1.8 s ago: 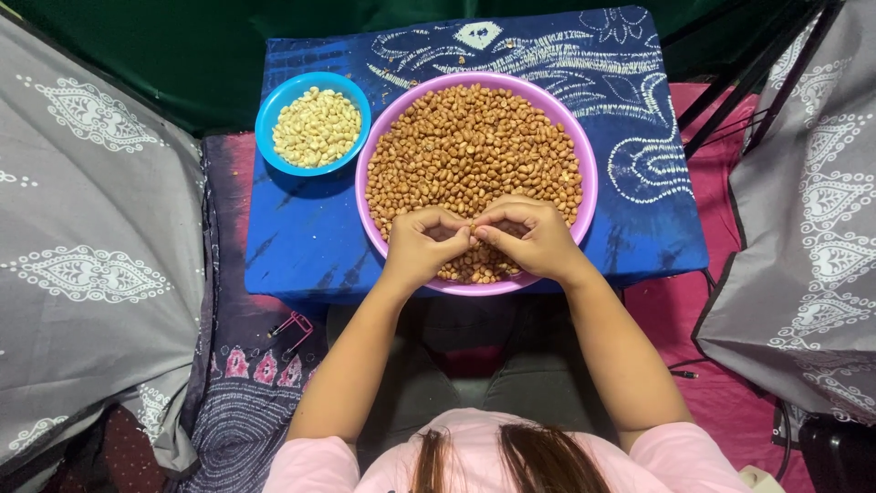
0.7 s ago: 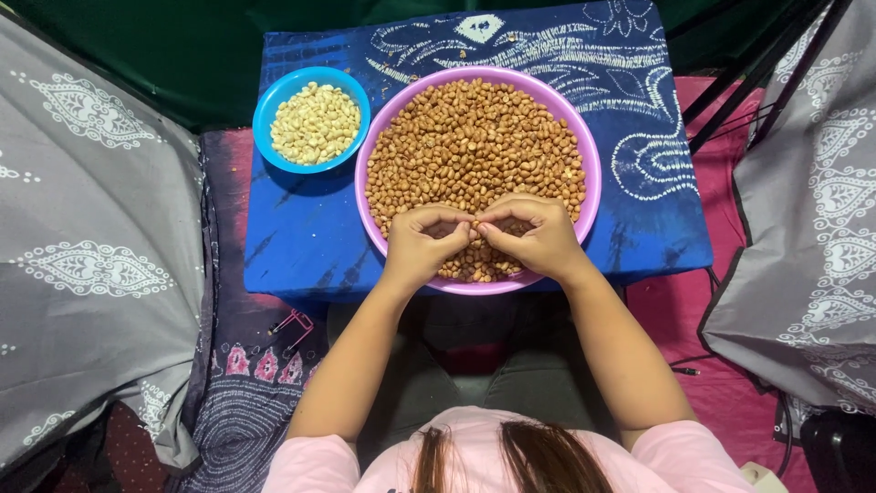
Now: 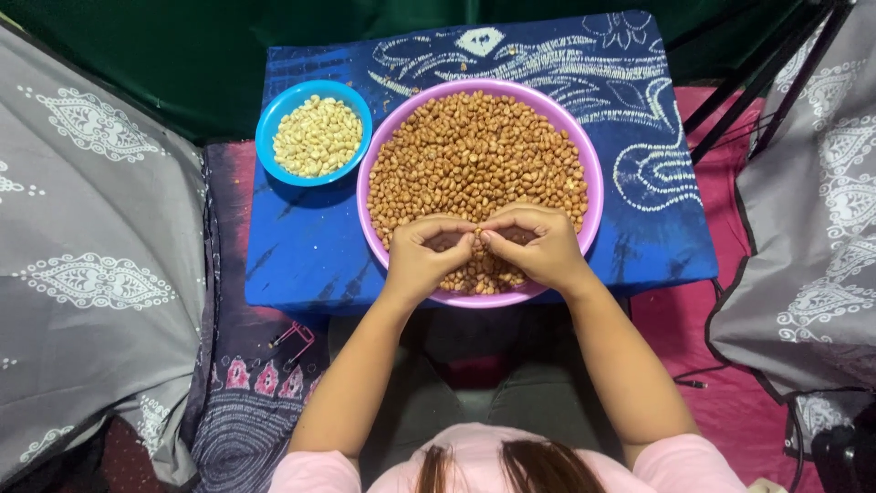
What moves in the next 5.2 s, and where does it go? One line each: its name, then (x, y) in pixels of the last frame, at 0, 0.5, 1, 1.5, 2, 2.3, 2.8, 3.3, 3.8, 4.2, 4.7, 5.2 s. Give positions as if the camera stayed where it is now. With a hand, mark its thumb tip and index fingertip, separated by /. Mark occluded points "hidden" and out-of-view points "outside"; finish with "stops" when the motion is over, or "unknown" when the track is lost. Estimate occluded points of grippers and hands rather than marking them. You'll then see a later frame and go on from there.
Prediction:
peanut: (478, 231) (478, 230) (475, 234) (475, 233) (479, 232) (478, 230) (477, 233) (484, 234) (478, 244) (479, 256) (481, 258) (478, 246)
left hand: (472, 242)/(472, 229) (475, 241)/(477, 229) (473, 245)/(473, 232) (471, 242)/(471, 230) (472, 240)/(472, 228) (473, 238)/(473, 222) (472, 240)/(472, 226) (482, 245)/(483, 228) (482, 256)/(481, 238) (482, 266)/(479, 247) (483, 268)/(478, 251) (480, 262)/(479, 239)
right hand: (490, 235)/(488, 227) (487, 240)/(486, 230) (485, 240)/(485, 233) (489, 239)/(485, 232) (494, 234)/(487, 227) (494, 232)/(487, 227) (492, 234)/(487, 231) (493, 232)/(488, 231) (487, 247)/(530, 257) (485, 259)/(519, 275) (486, 264)/(519, 281) (495, 243)/(521, 266)

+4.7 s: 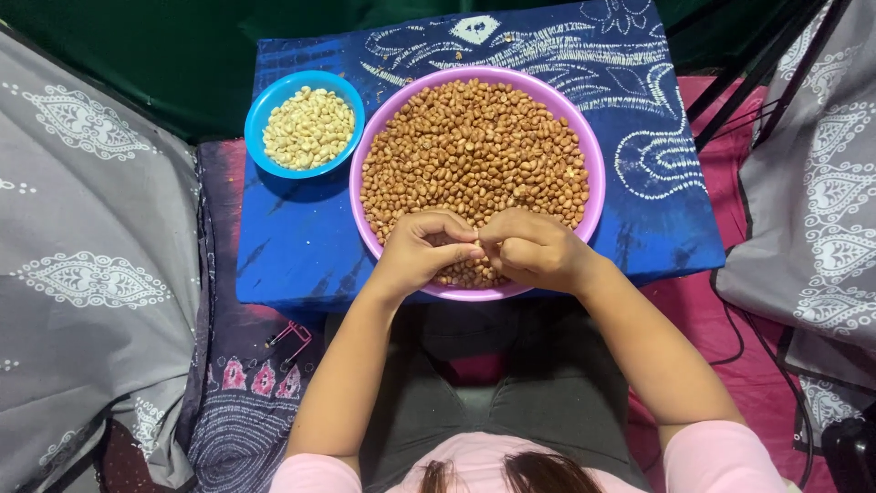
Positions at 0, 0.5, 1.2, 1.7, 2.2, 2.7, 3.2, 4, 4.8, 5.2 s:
peanut: (478, 242) (474, 232) (473, 225) (477, 227) (475, 225) (474, 226) (475, 229) (473, 227) (474, 218) (471, 219)
left hand: (480, 255)/(475, 238) (477, 249)/(475, 226) (474, 236)/(473, 219) (474, 233)/(480, 222) (472, 236)/(472, 221) (476, 238)/(472, 219) (477, 241)/(472, 226) (475, 239)/(468, 226) (470, 231)/(467, 215) (469, 231)/(465, 209)
right hand: (482, 246)/(517, 263) (491, 225)/(518, 248) (480, 223)/(504, 237) (484, 224)/(510, 246) (485, 223)/(502, 243) (481, 229)/(507, 242) (483, 223)/(508, 248) (482, 227)/(508, 249) (488, 217)/(516, 239) (476, 224)/(506, 236)

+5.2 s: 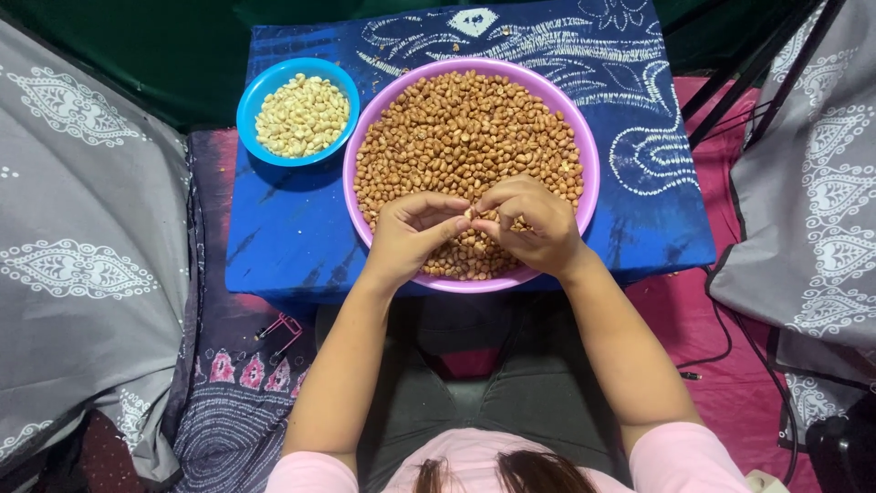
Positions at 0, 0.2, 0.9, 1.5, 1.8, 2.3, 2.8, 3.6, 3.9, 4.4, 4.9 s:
left hand: (467, 226)/(464, 203) (470, 230)/(465, 214) (473, 234)/(469, 219) (466, 220)/(466, 202) (474, 231)/(469, 213) (474, 233)/(469, 218) (459, 219)/(463, 205) (471, 232)/(471, 217) stops

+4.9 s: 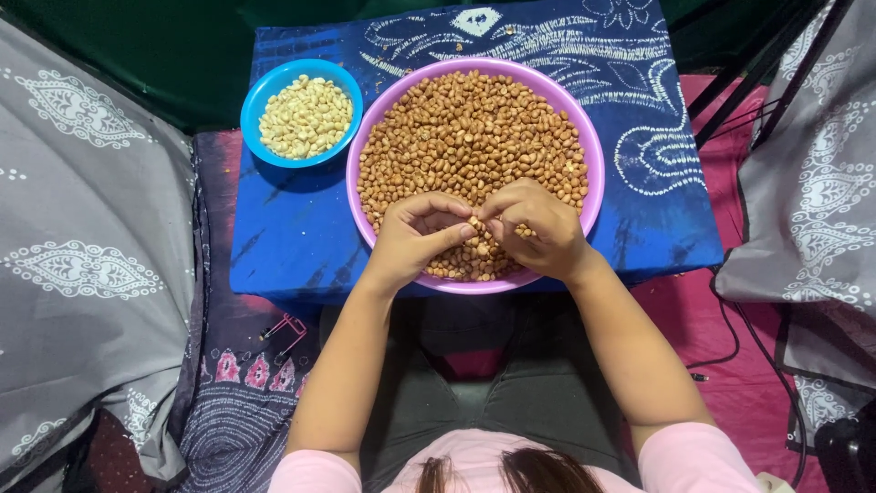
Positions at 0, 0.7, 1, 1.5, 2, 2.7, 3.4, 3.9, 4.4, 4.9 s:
left hand: (472, 232)/(467, 214) (476, 234)/(472, 219) (475, 231)/(471, 216) (475, 235)/(469, 221) (472, 225)/(470, 212) (472, 222)/(470, 210) (475, 231)/(475, 213) (476, 228)/(475, 211) (468, 216)/(474, 196) (474, 224)/(474, 209)

